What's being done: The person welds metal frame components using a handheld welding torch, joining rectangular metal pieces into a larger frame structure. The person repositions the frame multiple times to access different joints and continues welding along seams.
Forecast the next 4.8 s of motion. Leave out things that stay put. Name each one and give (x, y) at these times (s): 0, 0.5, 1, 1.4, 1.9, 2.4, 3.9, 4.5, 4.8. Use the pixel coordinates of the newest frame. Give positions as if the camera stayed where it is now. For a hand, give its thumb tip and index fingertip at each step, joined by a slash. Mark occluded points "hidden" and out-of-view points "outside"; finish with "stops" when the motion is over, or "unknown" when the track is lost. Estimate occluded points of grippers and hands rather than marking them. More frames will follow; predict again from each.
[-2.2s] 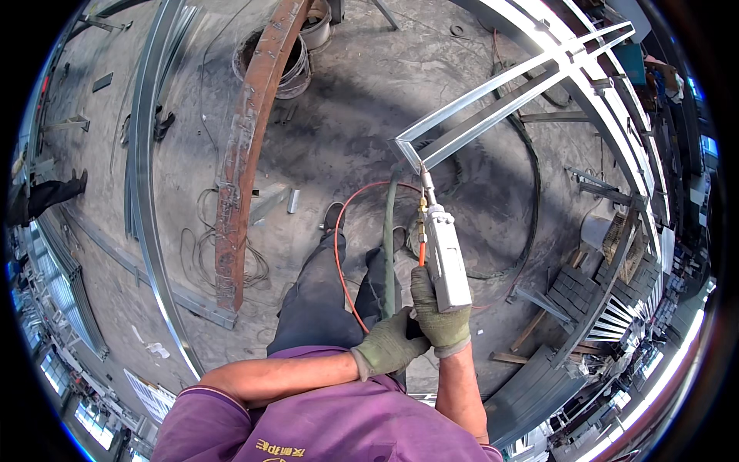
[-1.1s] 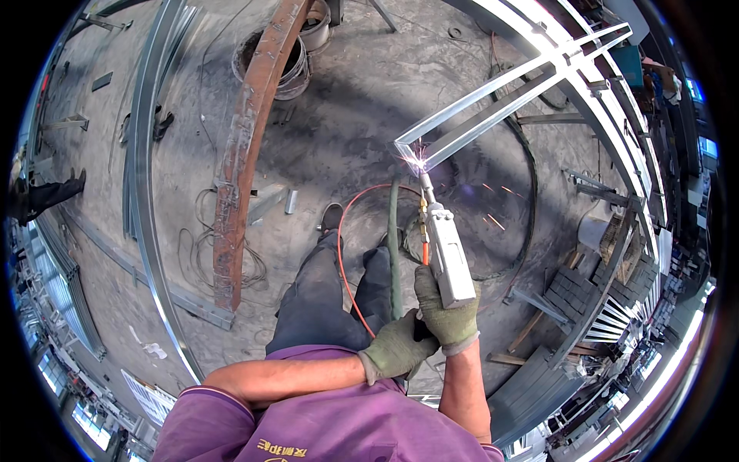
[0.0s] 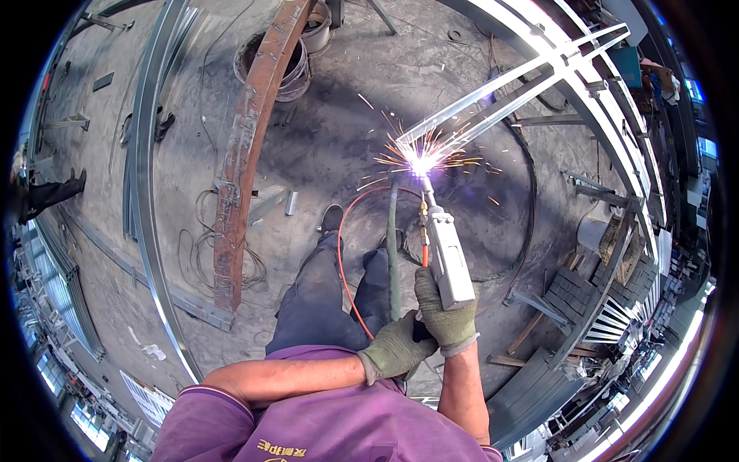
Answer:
silver handheld welding torch: (448, 252) (450, 270) (468, 279) (485, 256) (487, 261) (485, 252) (408, 230) stops
left hand: (440, 342)/(425, 324) (429, 352)/(415, 327) (419, 338)/(411, 303) (314, 342)/(295, 338) (325, 359)/(306, 355) (339, 375)/(336, 371) (370, 254)/(395, 221) stops
right hand: (418, 277)/(426, 273) (421, 292)/(426, 283) (434, 291)/(442, 279) (457, 270)/(461, 256) (454, 268)/(465, 254) (445, 258)/(460, 241) (392, 218)/(402, 213) (390, 215)/(406, 204) (389, 221)/(401, 211)

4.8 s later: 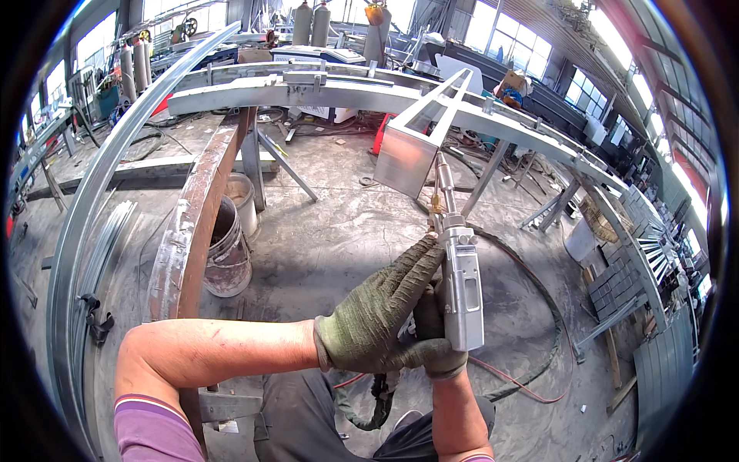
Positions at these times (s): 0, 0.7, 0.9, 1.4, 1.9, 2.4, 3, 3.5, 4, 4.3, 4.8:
right hand: (430, 304)/(435, 284) (440, 306)/(433, 282) (442, 309)/(434, 281) (449, 309)/(434, 277) (425, 307)/(428, 287) (427, 305)/(428, 290) (435, 306)/(423, 289) (435, 308)/(421, 291) (429, 320)/(421, 292) (416, 320)/(420, 295) (414, 323)/(415, 297)

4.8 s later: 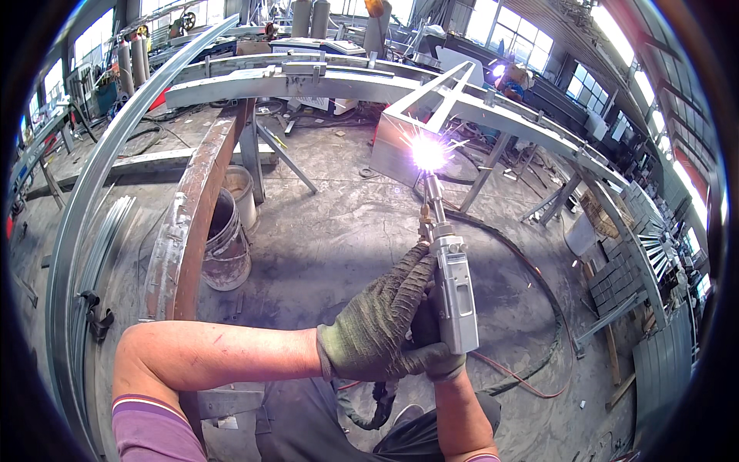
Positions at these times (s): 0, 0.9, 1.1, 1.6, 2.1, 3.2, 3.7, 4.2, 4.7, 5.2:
silver handheld welding torch: (454, 282) (450, 284) (449, 283) (448, 285) (447, 286) (445, 290) (444, 291) stops
left hand: (443, 355)/(436, 251) (441, 356)/(432, 254) (438, 355)/(429, 253) (438, 355)/(429, 255) (440, 357)/(428, 256) (438, 356)/(427, 263) (438, 357)/(425, 261) (436, 358)/(423, 266) (438, 359)/(425, 265) (434, 359)/(419, 267)
right hand: (415, 317)/(417, 291) (412, 312)/(416, 292) (416, 312)/(413, 292) (411, 316)/(414, 293) (402, 315)/(409, 293) (418, 316)/(412, 299) (420, 316)/(414, 301) (412, 320)/(411, 302) stops

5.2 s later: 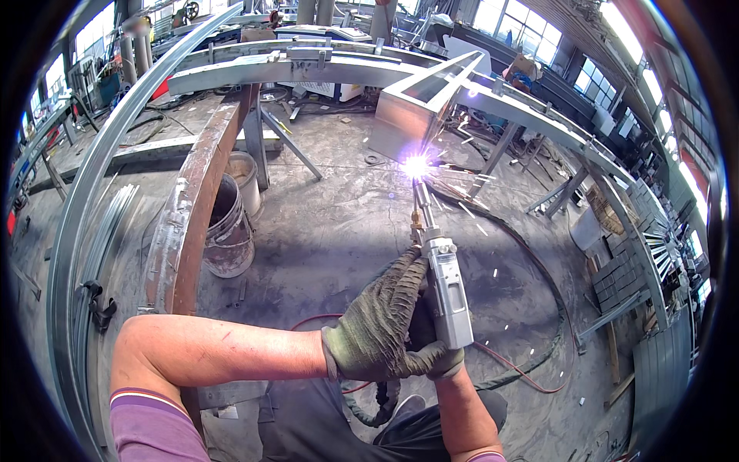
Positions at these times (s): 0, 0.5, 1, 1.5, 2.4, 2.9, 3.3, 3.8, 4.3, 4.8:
silver handheld welding torch: (446, 283) (444, 281) (440, 276) (469, 280) (495, 337) (486, 333) (486, 332) (481, 327) (504, 273) (490, 262)
narrow rectangular silver metal frame: (427, 92) (427, 92) (427, 92) (427, 92) (457, 102) (472, 113) (454, 97) (440, 98) (433, 96) (433, 96)
left hand: (439, 350)/(426, 255) (439, 347)/(427, 251) (440, 344)/(430, 249) (430, 268)/(412, 269) (447, 77)/(450, 99) (468, 122)/(439, 126) (442, 117)/(412, 94) (438, 88)/(412, 69) (427, 297)/(425, 240) (442, 343)/(449, 238)
right hand: (419, 306)/(413, 292) (417, 308)/(413, 293) (400, 309)/(407, 293) (443, 306)/(447, 296) (470, 356)/(478, 344) (462, 351)/(469, 340) (462, 349)/(467, 341) (458, 348)/(464, 335) (473, 306)/(475, 291) (444, 291)/(444, 278)

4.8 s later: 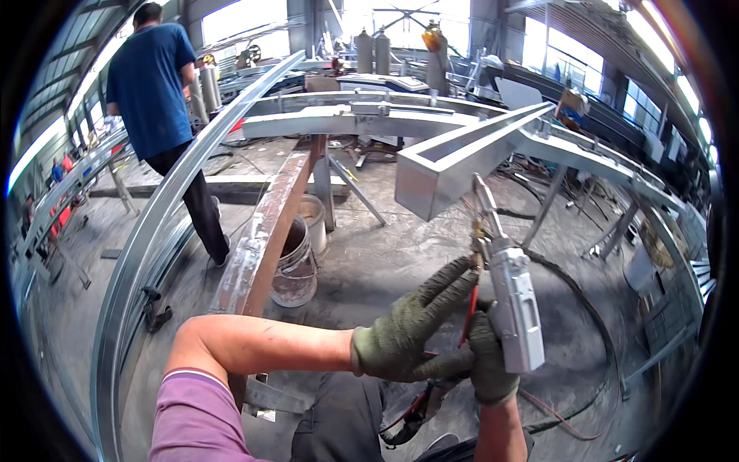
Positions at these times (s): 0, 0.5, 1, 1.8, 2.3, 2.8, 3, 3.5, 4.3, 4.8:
silver handheld welding torch: (513, 295) (487, 299) (483, 295) (482, 294) (481, 295) (483, 297) (482, 297) (482, 297) (484, 304) (477, 299)
right hand: (473, 320)/(475, 308) (447, 325)/(454, 315) (441, 325)/(448, 313) (442, 321)/(445, 319) (443, 323)/(447, 315) (447, 318)/(448, 319) (448, 317)/(449, 320) (444, 320)/(448, 313) (443, 328)/(448, 322) (444, 328)/(447, 319)

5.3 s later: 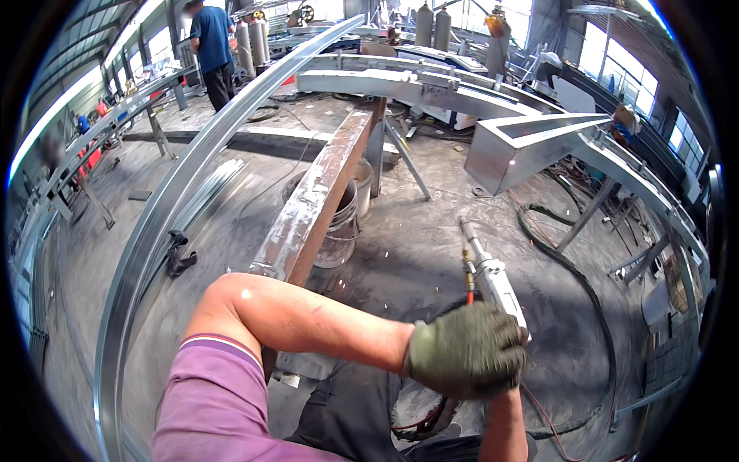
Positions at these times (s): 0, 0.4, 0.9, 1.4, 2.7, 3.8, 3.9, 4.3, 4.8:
silver handheld welding torch: (498, 289) (409, 281) (441, 286) (424, 277) (389, 277) (388, 280) (391, 280) (428, 283) (553, 300)
left hand: (507, 380)/(515, 362) (496, 397)/(498, 382) (503, 382)/(505, 364) (501, 388)/(502, 375) (498, 387)/(502, 373) (495, 385)/(498, 371) (495, 384)/(496, 372) (488, 372)/(514, 345) (517, 303)/(493, 249)
right hand: (469, 338)/(477, 313) (400, 319)/(401, 309) (418, 322)/(418, 313) (412, 301)/(411, 293) (377, 298)/(374, 296) (379, 307)/(375, 302) (383, 306)/(378, 301) (426, 305)/(424, 295) (511, 312)/(518, 301)

